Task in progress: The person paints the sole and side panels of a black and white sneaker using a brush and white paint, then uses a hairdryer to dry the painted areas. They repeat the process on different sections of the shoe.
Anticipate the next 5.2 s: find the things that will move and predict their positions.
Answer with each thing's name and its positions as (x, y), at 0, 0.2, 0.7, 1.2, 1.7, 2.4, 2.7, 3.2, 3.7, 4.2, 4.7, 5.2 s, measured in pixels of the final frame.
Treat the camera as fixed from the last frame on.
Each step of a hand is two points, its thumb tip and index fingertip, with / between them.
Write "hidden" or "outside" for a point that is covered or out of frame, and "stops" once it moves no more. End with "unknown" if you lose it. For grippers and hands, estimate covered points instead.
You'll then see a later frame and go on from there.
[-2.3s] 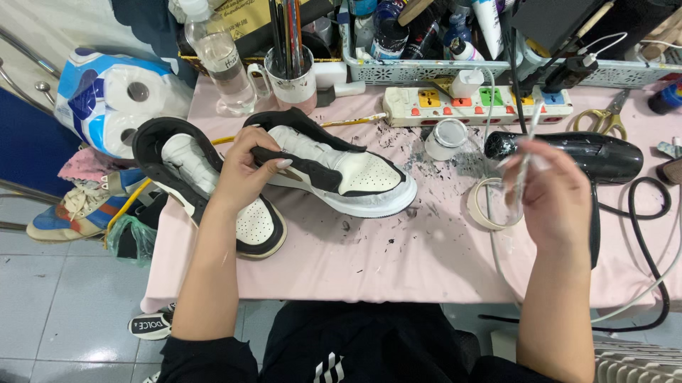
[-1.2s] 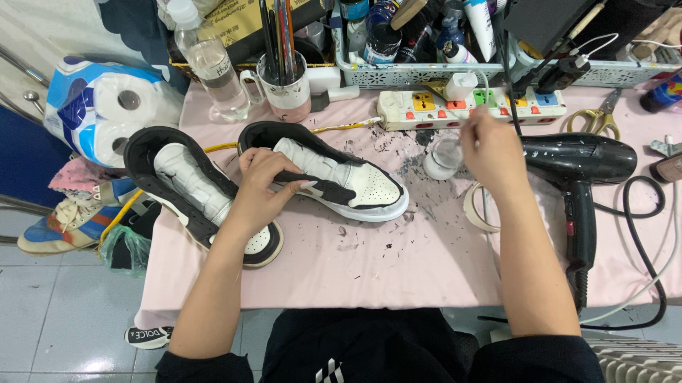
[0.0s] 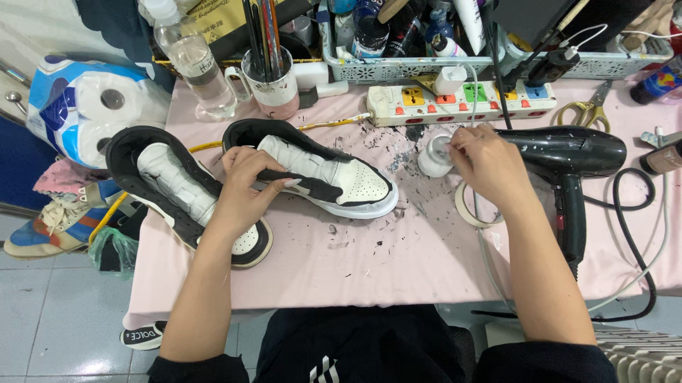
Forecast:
clear-handled paintbrush: (469, 141) (471, 139) (539, 142) (504, 203) (483, 220) (459, 242) (460, 244) (515, 230) (534, 211) (475, 162) (496, 145) (480, 213)
left hand: (294, 184)/(281, 175) (293, 184)/(280, 176) (284, 177)/(271, 169) (281, 175)/(266, 167) (281, 173)/(267, 165) (283, 176)/(267, 168) (284, 175)/(269, 168) (292, 186)/(277, 175) (302, 153)/(304, 134) (280, 149)/(288, 141) (270, 151)/(280, 139) (281, 165)/(285, 159)
right hand: (454, 150)/(459, 147) (454, 149)/(460, 147) (517, 135)/(519, 147) (484, 192)/(486, 202) (459, 199)/(465, 204) (430, 221)/(437, 225) (441, 219)/(449, 223) (494, 211)/(496, 214) (532, 198)/(530, 203) (452, 166)/(460, 163) (474, 146)/(485, 148) (458, 197)/(467, 200)

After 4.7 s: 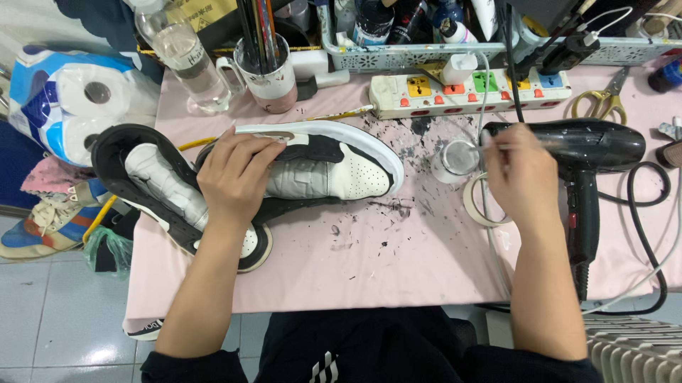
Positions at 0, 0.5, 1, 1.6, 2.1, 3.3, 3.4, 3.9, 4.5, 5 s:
clear-handled paintbrush: (511, 144) (493, 217) (483, 207) (464, 194) (470, 239) (470, 236) (463, 241) (472, 230) (455, 184) (438, 203)
left hand: (268, 154)/(278, 141) (280, 169)/(283, 163) (282, 166)/(285, 163) (282, 164)/(285, 161) (281, 165)/(285, 161) (280, 165)/(282, 162) (281, 164)/(282, 162) (280, 169)/(283, 163) (281, 168)/(282, 162) (274, 169)/(282, 159)
right hand: (488, 145)/(500, 147) (470, 200)/(480, 204) (455, 193)/(462, 195) (435, 177)/(444, 182) (447, 216)/(458, 223) (449, 211)/(461, 219) (443, 218)/(453, 226) (448, 209)/(459, 214) (425, 165)/(436, 168) (442, 207)/(434, 201)

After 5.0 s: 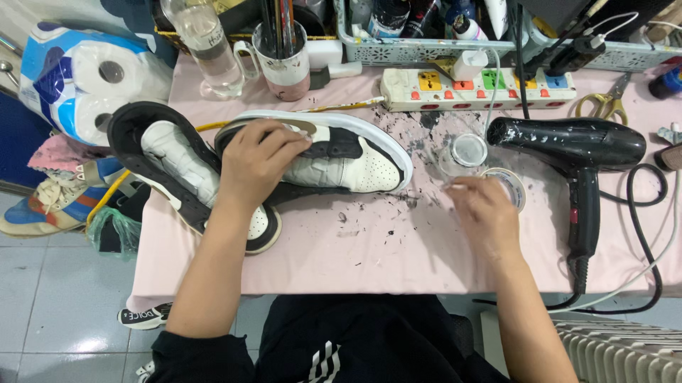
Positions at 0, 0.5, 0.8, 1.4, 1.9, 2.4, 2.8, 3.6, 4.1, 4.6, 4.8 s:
black and white sneaker with white-painted sole: (315, 153) (321, 143) (322, 141) (319, 143) (320, 142) (320, 142) (318, 146) (314, 162) (316, 150) (314, 170) (313, 171)
clear-handled paintbrush: (453, 191) (454, 219) stops
black hairdryer: (580, 148) (583, 148) (607, 135) (549, 168) (542, 199) (568, 181) (582, 148) (580, 130) (562, 199) (567, 118) (571, 104)
left hand: (295, 151)/(303, 141) (311, 120)/(317, 106) (312, 115)/(318, 103) (309, 112)/(315, 101) (308, 111)/(314, 100) (307, 113)/(314, 102) (303, 115)/(311, 105) (292, 132)/(299, 120) (303, 116)/(308, 103) (298, 149)/(304, 134) (296, 152)/(303, 138)
right hand: (455, 197)/(448, 190) (564, 193)/(594, 190) (587, 193)/(593, 184) (544, 216)/(564, 203) (529, 226)/(551, 214) (549, 223)/(567, 214) (558, 210)/(580, 193) (565, 203)/(585, 179) (550, 237)/(566, 227) (552, 181)/(574, 161) (558, 163)/(583, 145)

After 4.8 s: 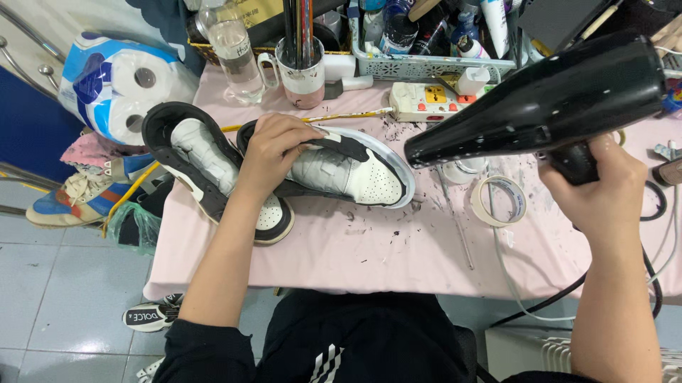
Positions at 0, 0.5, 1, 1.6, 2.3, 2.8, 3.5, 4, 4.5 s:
black and white sneaker with white-painted sole: (326, 165) (328, 166) (317, 154) (313, 151) (351, 131) (360, 168) (377, 188) (370, 163) (367, 159)
clear-handled paintbrush: (454, 217) (454, 217) (454, 217) (447, 221) (491, 193) (483, 224) (463, 206) (492, 158) (509, 197)
black hairdryer: (556, 106) (547, 135) stops
small jar of white paint: (464, 169) (464, 169) (464, 169) (464, 169) (464, 169) (464, 169) (464, 169) (458, 162) (444, 192)
left hand: (311, 147)/(318, 134) (300, 140)/(308, 128) (287, 113)/(294, 104) (284, 106)/(288, 99) (292, 120)/(299, 112) (280, 137)/(284, 132) (376, 216)/(383, 135) (386, 190)/(354, 133) (383, 186)/(338, 131)
right hand: (549, 162)/(570, 145) (541, 178)/(560, 162) (477, 208)/(483, 193) (440, 234)/(451, 210) (429, 212)/(479, 197) (411, 237)/(472, 235) (415, 230)/(458, 213) (443, 172)/(487, 156) (435, 219)/(488, 210)

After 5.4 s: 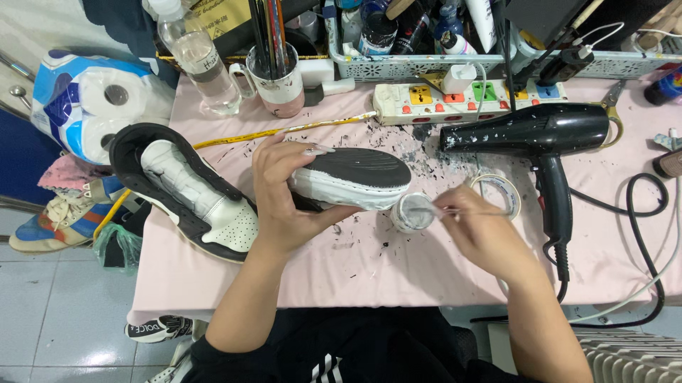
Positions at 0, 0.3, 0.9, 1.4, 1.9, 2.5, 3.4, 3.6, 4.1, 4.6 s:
black and white sneaker with white-painted sole: (343, 179) (342, 180) (340, 180) (339, 180) (331, 182) (325, 179) stops
clear-handled paintbrush: (464, 211) (459, 208) (466, 182) (525, 184) (550, 225) (500, 260) (495, 262) (479, 275) (487, 268) (511, 254)
small jar of white paint: (412, 213) (418, 215) (425, 190) stops
left hand: (363, 204)/(310, 157) (362, 205)/(309, 158) (360, 208)/(310, 161) (361, 208)/(305, 162) (363, 208)/(302, 169) (367, 207)/(307, 178) (364, 204)/(306, 180) (366, 204)/(306, 179) (366, 204)/(306, 180) (362, 205)/(296, 178)
right hand: (443, 219)/(442, 208) (442, 210)/(442, 202) (453, 185)/(457, 185) (533, 170)/(533, 182) (576, 220)/(555, 228) (549, 249)/(536, 255) (540, 254)/(541, 266) (508, 269)/(513, 273) (517, 263)/(520, 265) (526, 244)/(552, 246)

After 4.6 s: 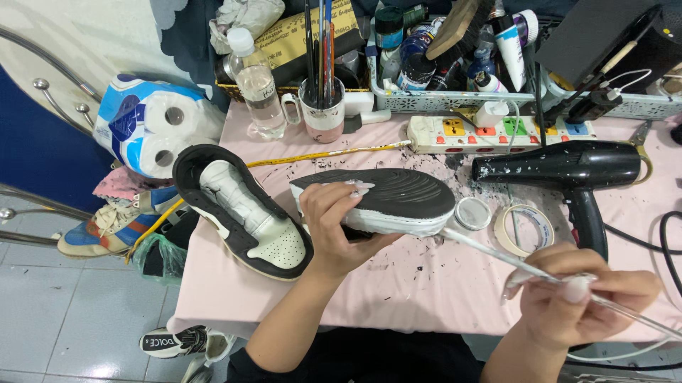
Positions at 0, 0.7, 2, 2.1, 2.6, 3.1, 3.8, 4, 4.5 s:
clear-handled paintbrush: (559, 283) (563, 270) (517, 300) (528, 297) (526, 302) (509, 303) (487, 304) (542, 287) (495, 200)
right hand: (576, 274)/(601, 276) (572, 255)/(599, 260) (555, 312)/(578, 317) (558, 309)/(574, 310) (567, 295)/(557, 304) (552, 311)/(566, 319) (526, 314)/(557, 322) (570, 302)/(623, 305) (485, 195)/(495, 197)

